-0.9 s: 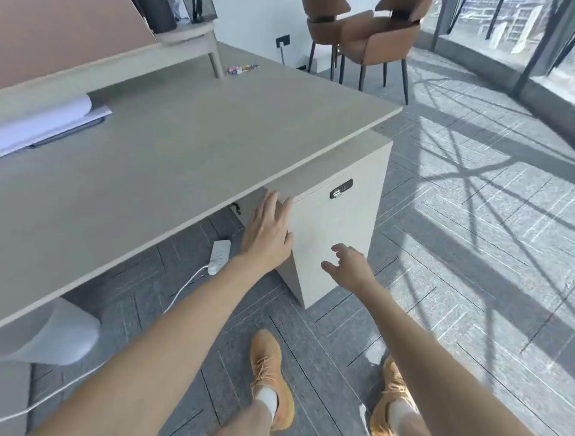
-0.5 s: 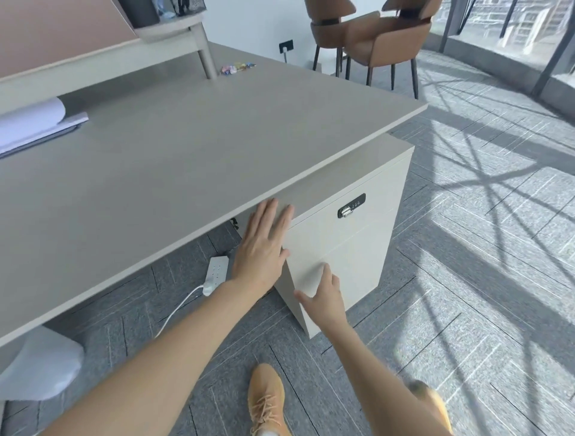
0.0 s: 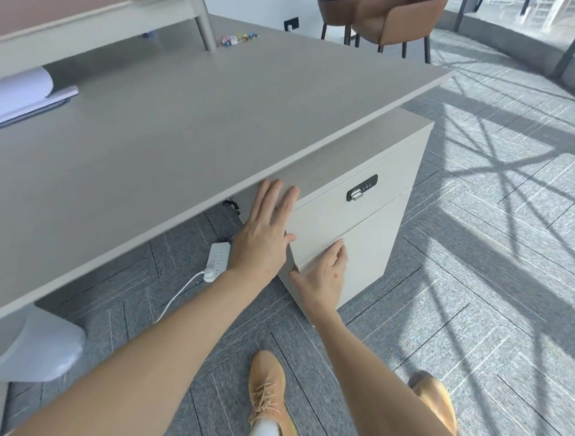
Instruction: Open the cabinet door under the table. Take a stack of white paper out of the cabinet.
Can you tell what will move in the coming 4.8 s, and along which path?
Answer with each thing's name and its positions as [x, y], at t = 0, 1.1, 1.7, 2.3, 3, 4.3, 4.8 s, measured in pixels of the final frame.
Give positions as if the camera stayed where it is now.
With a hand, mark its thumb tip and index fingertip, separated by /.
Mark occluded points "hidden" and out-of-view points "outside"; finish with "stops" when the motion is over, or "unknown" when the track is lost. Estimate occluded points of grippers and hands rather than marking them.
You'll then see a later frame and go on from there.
light gray cabinet door: [352, 258] [443, 286] [458, 270] [471, 262] stops
stack of white paper: hidden [337, 262] [337, 262] [337, 262] [324, 256] [352, 288] [454, 306]
left hand: [290, 237]/[290, 190] [298, 245]/[288, 193] [314, 239]/[292, 199] [343, 290]/[333, 283] [326, 283]/[316, 290] [342, 301]/[341, 300] [424, 331]/[416, 314]
right hand: [292, 272]/[341, 241] [506, 329]/[496, 275] [510, 290]/[522, 251] [377, 281]/[380, 272] [350, 268]/[362, 257] [375, 282]/[379, 283] [505, 286]/[508, 295]

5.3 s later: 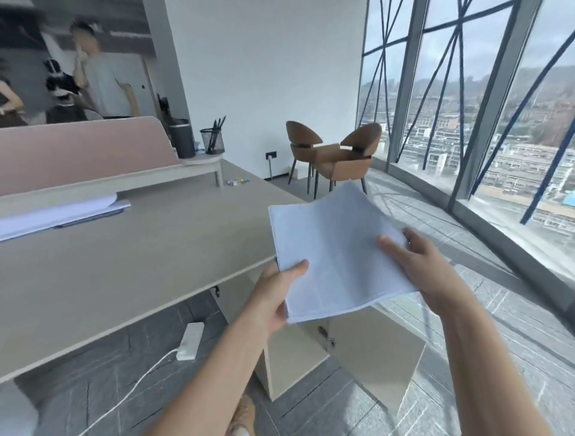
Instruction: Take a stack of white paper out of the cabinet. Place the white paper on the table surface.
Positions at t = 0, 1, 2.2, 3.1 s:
stack of white paper: [339, 254] [179, 197] [197, 201] [239, 207]
left hand: [310, 265]/[312, 257] [156, 225]/[152, 216] [182, 206]/[181, 209] [225, 204]/[213, 209]
right hand: [376, 237]/[379, 243] [209, 213]/[206, 207] [217, 186]/[225, 197] [255, 192]/[261, 197]

